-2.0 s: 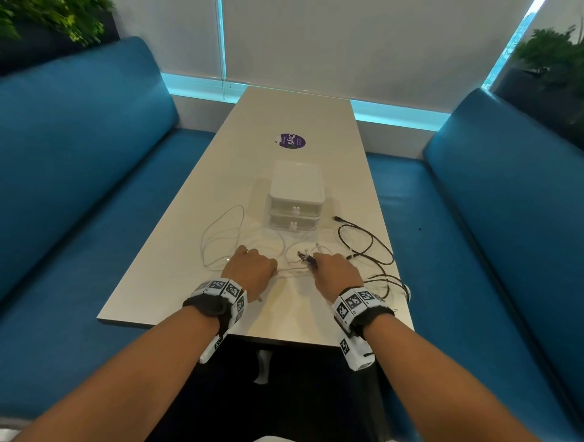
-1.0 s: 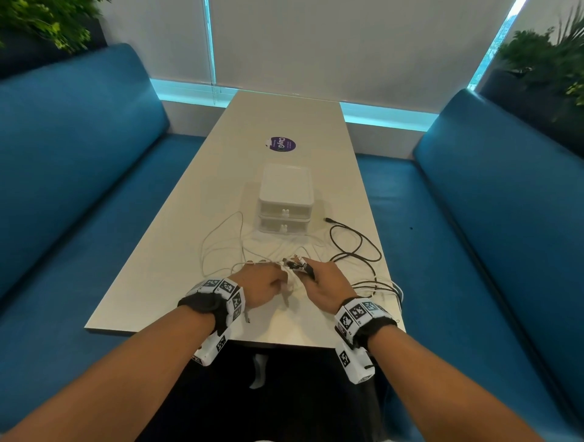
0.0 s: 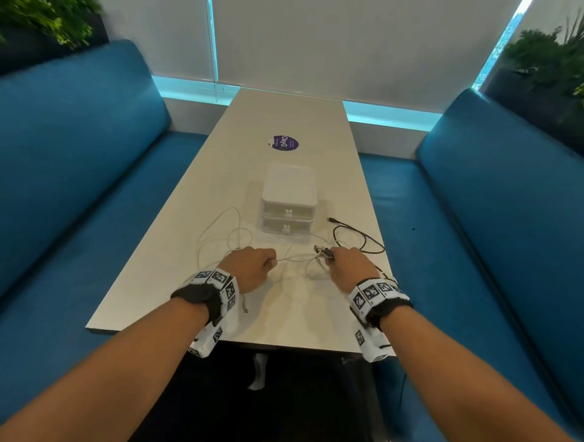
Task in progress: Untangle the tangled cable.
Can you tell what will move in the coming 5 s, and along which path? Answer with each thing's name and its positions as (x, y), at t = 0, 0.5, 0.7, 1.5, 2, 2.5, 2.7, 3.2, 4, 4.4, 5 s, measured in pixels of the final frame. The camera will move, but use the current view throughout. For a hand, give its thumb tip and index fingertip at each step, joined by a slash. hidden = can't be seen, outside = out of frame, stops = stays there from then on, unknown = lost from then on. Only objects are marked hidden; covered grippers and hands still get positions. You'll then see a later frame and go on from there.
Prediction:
bunch of black and white cables: (319, 253) (304, 262) (303, 263) (303, 260) (314, 254) (306, 262) (314, 262) (305, 260) (314, 265) (314, 265) (293, 262)
left hand: (273, 257)/(267, 268) (290, 270)/(289, 282) (288, 270)/(288, 281) (288, 265)/(285, 274) (267, 261)/(264, 269) (282, 264)/(275, 268) (268, 260)/(260, 265) (289, 268)/(286, 272) (304, 286)/(301, 262) (284, 242)/(280, 252) (264, 237)/(274, 219)
right hand: (329, 256)/(332, 262) (302, 268)/(309, 277) (299, 268)/(306, 276) (297, 265)/(302, 274) (318, 255)/(320, 260) (304, 267)/(308, 270) (321, 264)/(325, 268) (303, 265)/(304, 270) (321, 268)/(323, 272) (310, 269)/(316, 278) (289, 269)/(287, 277)

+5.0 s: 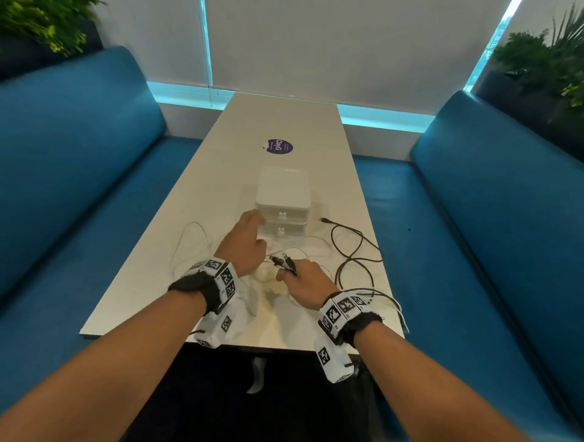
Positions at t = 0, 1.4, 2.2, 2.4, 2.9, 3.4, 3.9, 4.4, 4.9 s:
bunch of black and white cables: (287, 264) (304, 253) (291, 253) (289, 255) (312, 259) (288, 264) (306, 263) (289, 265) (308, 261)
left hand: (257, 240)/(267, 222) (280, 272)/(276, 286) (273, 290)/(276, 295) (268, 288)/(274, 297) (265, 280)/(249, 294) (267, 279)/(262, 290) (251, 258)/(240, 268) (275, 269)/(273, 279) (254, 259)/(252, 271)
right hand: (282, 271)/(280, 279) (299, 249)/(298, 266) (278, 253)/(282, 273) (276, 258)/(288, 279) (310, 249)/(312, 268) (282, 271)/(281, 280) (306, 268)/(311, 276) (286, 273)/(285, 283) (311, 265)/(316, 270)

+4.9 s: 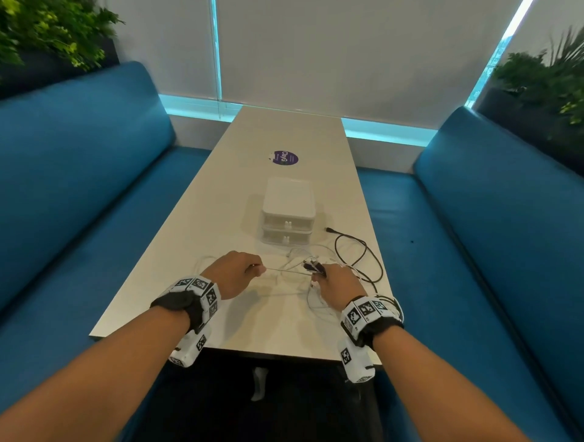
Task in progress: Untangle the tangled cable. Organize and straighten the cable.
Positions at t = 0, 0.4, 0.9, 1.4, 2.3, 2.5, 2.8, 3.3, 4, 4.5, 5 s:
bunch of black and white cables: (313, 269) (298, 271) (316, 269) (300, 271) (296, 269) (307, 276) (312, 263) (294, 263) (281, 265) (284, 266) (280, 247)
left hand: (261, 266)/(258, 277) (284, 274)/(285, 280) (263, 268)/(256, 281) (286, 279)/(283, 290) (282, 269)/(280, 277) (273, 272)/(273, 282) (276, 281)/(277, 286) (308, 251)/(301, 253) (276, 240)/(266, 261) (275, 243)/(261, 259) (258, 226)/(257, 247)
right hand: (316, 273)/(321, 278) (293, 275)/(290, 282) (316, 273)/(319, 280) (295, 275)/(294, 287) (295, 275)/(294, 283) (309, 280)/(313, 285) (310, 262)/(314, 273) (290, 270)/(282, 276) (278, 269)/(283, 277) (273, 269)/(281, 278) (285, 245)/(290, 259)

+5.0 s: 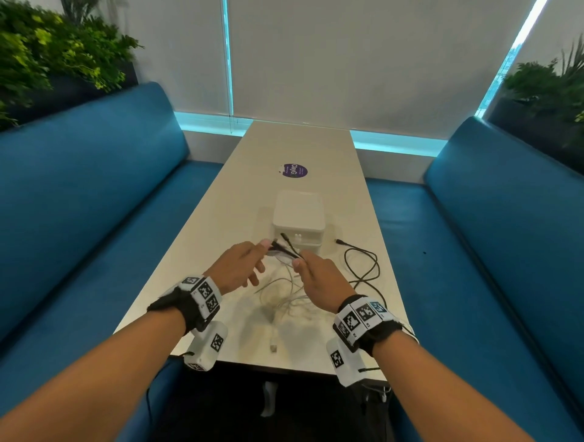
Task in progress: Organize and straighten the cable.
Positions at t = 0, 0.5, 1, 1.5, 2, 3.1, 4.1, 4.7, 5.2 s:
bunch of black and white cables: (290, 260) (288, 279) (275, 272) (281, 297) (284, 304) (298, 308) (309, 309) stops
left hand: (269, 239)/(267, 260) (285, 222)/(289, 248) (223, 212)/(226, 224) (200, 227)/(200, 251) (199, 235)/(200, 256) (192, 229)/(193, 253) (205, 222)/(207, 243) (190, 215)/(192, 235) (199, 213)/(200, 236)
right hand: (294, 258)/(300, 272) (282, 247)/(273, 248) (284, 285)/(287, 271) (312, 292)/(325, 291) (333, 303)/(323, 262) (383, 310)/(363, 308) (399, 306)/(386, 292) (414, 308)/(409, 307) (421, 312)/(423, 314)

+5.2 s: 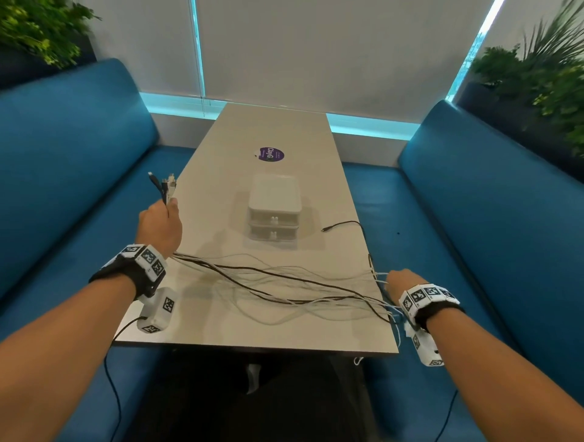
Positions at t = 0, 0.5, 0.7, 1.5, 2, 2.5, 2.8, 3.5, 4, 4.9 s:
bunch of black and white cables: (290, 286) (287, 284) (284, 283) (275, 280) (280, 285) (277, 290) (277, 291) (278, 281) (280, 280) (282, 278)
left hand: (170, 197)/(173, 221) (165, 196)/(170, 219) (171, 192)/(175, 214) (165, 189)/(167, 213) (178, 223)/(166, 232) (179, 292)/(172, 277) (171, 275)/(169, 276) (158, 263)/(151, 266) stops
right hand: (394, 287)/(396, 288) (382, 290)/(387, 283) (356, 273)/(368, 272) (356, 261)/(352, 267) (368, 273)/(370, 279) (358, 276)/(364, 284) (352, 277)/(355, 285) (372, 271)/(377, 274) (392, 290)/(390, 282) (381, 293)/(385, 292)

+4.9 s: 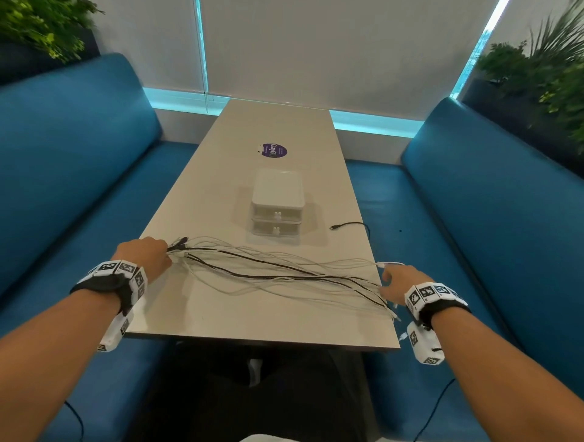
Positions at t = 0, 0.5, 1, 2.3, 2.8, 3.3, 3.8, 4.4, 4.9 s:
bunch of black and white cables: (285, 272) (280, 268) (289, 270) (264, 219) (281, 242) (290, 264) (282, 267) (278, 265) (293, 265)
left hand: (164, 253)/(158, 258) (173, 246)/(166, 253) (198, 247)/(191, 247) (173, 123)/(181, 141) (124, 137)/(138, 147) (142, 141)/(154, 160) (154, 148)/(163, 169) (174, 158)/(186, 170) (177, 148)/(188, 165)
right hand: (383, 289)/(387, 288) (365, 249)/(366, 242) (383, 261)/(389, 253) (285, 250)/(298, 256) (408, 289)/(410, 297) (422, 317)/(424, 326) (393, 269)/(384, 251) (373, 252)/(362, 247) (404, 296)/(412, 289)

